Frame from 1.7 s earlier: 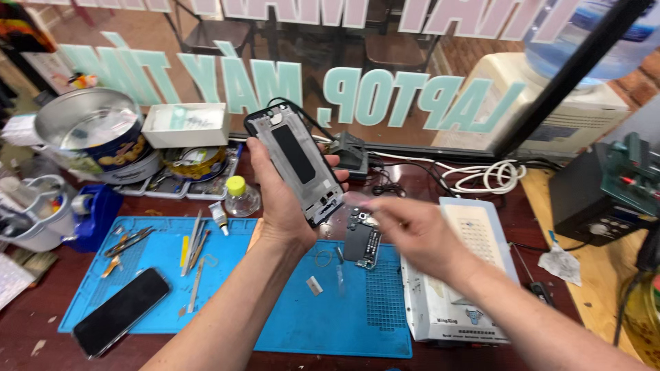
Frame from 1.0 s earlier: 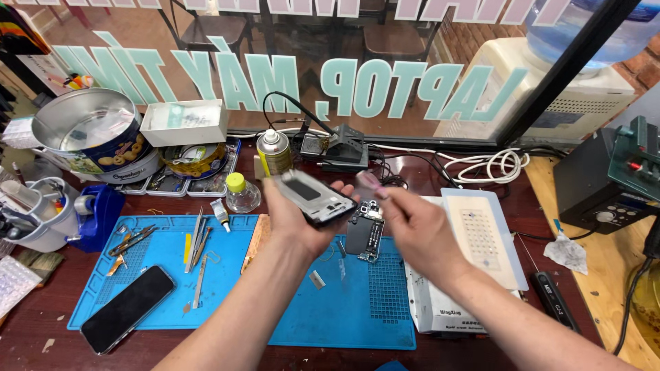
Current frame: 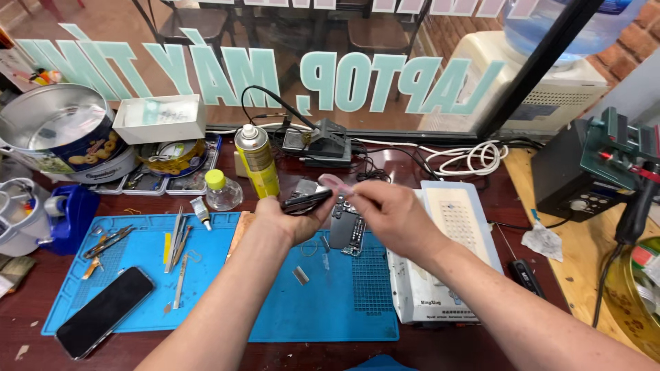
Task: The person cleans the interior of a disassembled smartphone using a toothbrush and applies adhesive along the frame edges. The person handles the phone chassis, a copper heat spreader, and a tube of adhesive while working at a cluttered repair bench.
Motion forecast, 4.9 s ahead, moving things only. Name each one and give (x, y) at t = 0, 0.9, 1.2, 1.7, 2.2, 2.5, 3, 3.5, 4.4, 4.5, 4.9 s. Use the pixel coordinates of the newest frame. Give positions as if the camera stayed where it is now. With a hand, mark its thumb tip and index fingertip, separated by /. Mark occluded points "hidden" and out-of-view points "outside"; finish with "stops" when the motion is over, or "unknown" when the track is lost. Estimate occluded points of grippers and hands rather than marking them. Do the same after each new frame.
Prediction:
black phone chassis with battery: (306, 202) (317, 200) (320, 198) (320, 189) (313, 192) (312, 193) (316, 196) (315, 197) (311, 195) (308, 197) (303, 195)
pink and white toothbrush: (352, 193) (359, 194) (360, 192) (388, 178) (358, 195) (355, 192) (382, 186) (360, 196) (371, 187) (354, 207) (352, 196)
left hand: (286, 191)/(316, 181) (293, 187)/(328, 175) (287, 189)/(326, 180) (287, 183)/(330, 172) (290, 187)/(330, 175) (289, 188)/(330, 176) (287, 189)/(332, 178) (290, 187)/(333, 179) (283, 186)/(323, 179) stops
right hand: (353, 202)/(350, 200) (362, 199)/(354, 195) (362, 198)/(354, 199) (376, 189)/(369, 192) (364, 198)/(356, 196) (362, 197)/(354, 194) (374, 195)/(368, 190) (365, 201)/(359, 195) (369, 201)/(361, 195) (362, 206)/(355, 199) (364, 201)/(357, 192)

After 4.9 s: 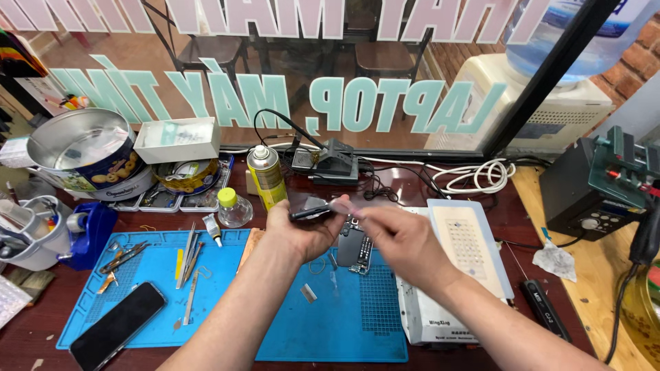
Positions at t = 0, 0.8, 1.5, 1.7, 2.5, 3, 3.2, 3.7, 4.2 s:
black phone chassis with battery: (311, 212) (319, 214) (316, 200) (320, 190) (350, 183) (353, 191) (353, 192) (352, 196) (352, 200)
pink and white toothbrush: (360, 214) (376, 204) (393, 198) (392, 205) (411, 195) (414, 202) (414, 203) (410, 210) (409, 211)
left hand: (288, 202)/(334, 195) (293, 204)/(334, 197) (281, 183)/(331, 179) (285, 159)/(332, 176) (324, 185)/(338, 178) (325, 191)/(336, 181) (326, 191)/(337, 182) stops
right hand: (371, 220)/(364, 210) (376, 216)/(370, 208) (389, 206)/(383, 207) (385, 213)/(376, 216) (380, 194)/(375, 197) (383, 203)/(378, 206) (383, 205)/(378, 207) (380, 210)/(373, 212) (380, 214)/(375, 216)

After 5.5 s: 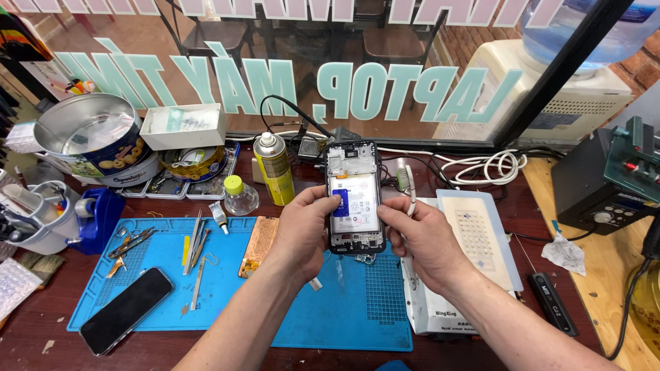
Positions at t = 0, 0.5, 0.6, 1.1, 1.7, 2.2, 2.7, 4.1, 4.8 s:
black phone chassis with battery: (355, 197) (360, 214) (363, 213) (360, 217) (364, 228) (420, 224) (465, 230) (498, 238) (498, 238)
pink and white toothbrush: (411, 207) (426, 158) (422, 158) (410, 185) (410, 199) (478, 213) (561, 245) (317, 279) (308, 280)
copper-backed phone screen panel: (259, 246) (259, 246) (259, 246) (259, 246) (259, 246) (259, 246) (259, 246) (259, 246) (273, 219)
left hand: (336, 196)/(340, 191) (338, 205)/(349, 195) (341, 205)/(351, 197) (338, 211)/(348, 204) (345, 218)/(351, 213) (425, 242)/(410, 218) (458, 263)/(447, 202) (319, 287)/(306, 289) (263, 250)/(246, 238)
right hand: (383, 210)/(378, 213) (390, 166)/(392, 160) (388, 167)/(392, 162) (381, 172)/(386, 166) (380, 182)/(388, 177) (454, 191)/(453, 195) (567, 219)/(548, 217) (385, 247)/(376, 238) (365, 247)/(360, 243)

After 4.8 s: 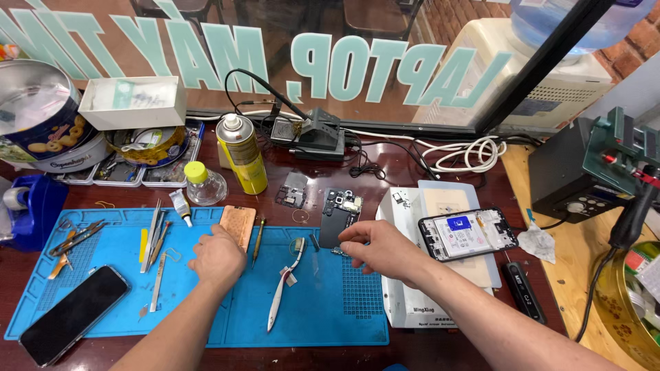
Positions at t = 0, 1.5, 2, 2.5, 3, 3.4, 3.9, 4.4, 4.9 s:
copper-backed phone screen panel: (236, 229) (418, 173) (408, 172) (397, 185) (395, 187) (394, 187) (388, 194) (389, 200) (402, 214)
left hand: (235, 247)/(217, 235) (401, 216)/(396, 173) (378, 204)/(379, 183) (367, 208)/(373, 192) (365, 209)/(373, 195) (362, 209)/(370, 193) (373, 206)/(366, 203) (376, 212)/(379, 204) (390, 222)/(395, 216)
right hand: (344, 248)/(339, 242) (426, 186)/(409, 173) (421, 184)/(407, 169) (406, 195)/(399, 179) (406, 195)/(397, 183) (406, 196)/(398, 182) (395, 203)/(391, 194) (392, 208)/(383, 195) (402, 191)/(388, 186)

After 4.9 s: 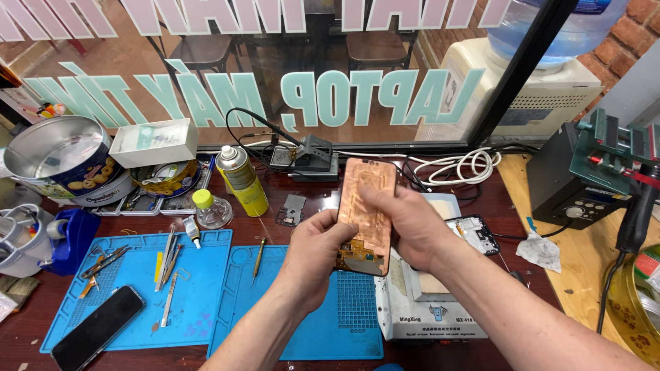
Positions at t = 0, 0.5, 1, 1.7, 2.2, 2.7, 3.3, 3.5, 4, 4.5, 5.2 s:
copper-backed phone screen panel: (365, 216) (369, 220) (360, 234) (359, 238) (364, 239) (363, 229) (371, 227) (368, 229) (355, 219) (347, 216) (346, 210)
left hand: (355, 224)/(362, 220) (361, 227)/(366, 227) (355, 220)/(359, 214) (337, 182)/(347, 200) (352, 193)/(355, 201) (341, 181)/(349, 189) (348, 194)/(359, 193) (349, 197)/(357, 192) (347, 209)/(353, 204) (345, 221)/(342, 205) (344, 218)/(343, 199)
right hand: (365, 196)/(356, 194) (374, 186)/(361, 195) (364, 199)/(358, 191) (363, 196)/(357, 191) (374, 185)/(367, 195) (361, 202)/(356, 199) (372, 188)/(363, 196) (373, 185)/(363, 199) (359, 211)/(356, 211) (355, 219)/(351, 209) (364, 220)/(360, 221)

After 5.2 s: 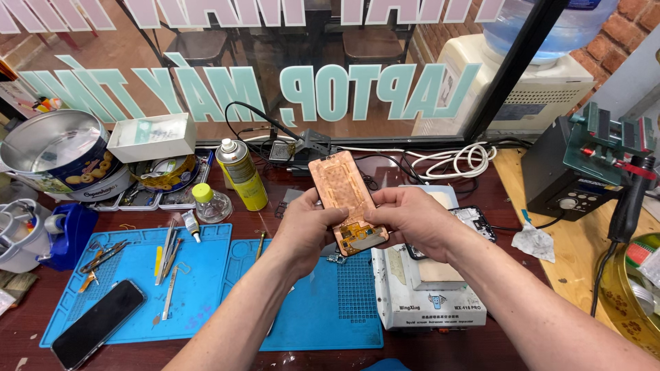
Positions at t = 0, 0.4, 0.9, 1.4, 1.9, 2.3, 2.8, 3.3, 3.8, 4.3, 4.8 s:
copper-backed phone screen panel: (348, 203) (356, 196) (385, 188) (384, 186) (368, 193) (355, 190) (352, 186) (354, 191) (363, 184) (365, 175) (361, 179)
left hand: (346, 211)/(344, 192) (366, 207)/(358, 185) (370, 200)/(380, 188) (374, 195)/(371, 174) (373, 176)/(343, 134) (349, 161)/(338, 129) (315, 150)/(327, 139) (319, 165)/(331, 151) (338, 196)/(347, 182) (349, 205)/(358, 206) (343, 207)/(351, 209)
right hand: (365, 213)/(361, 214) (370, 209)/(358, 202) (388, 200)/(372, 205) (387, 198)/(368, 203) (370, 203)/(354, 214) (367, 203)/(342, 192) (373, 191)/(357, 177) (372, 191)/(358, 183) (379, 184)/(367, 174) (383, 181)/(373, 168) (376, 186)/(370, 169)

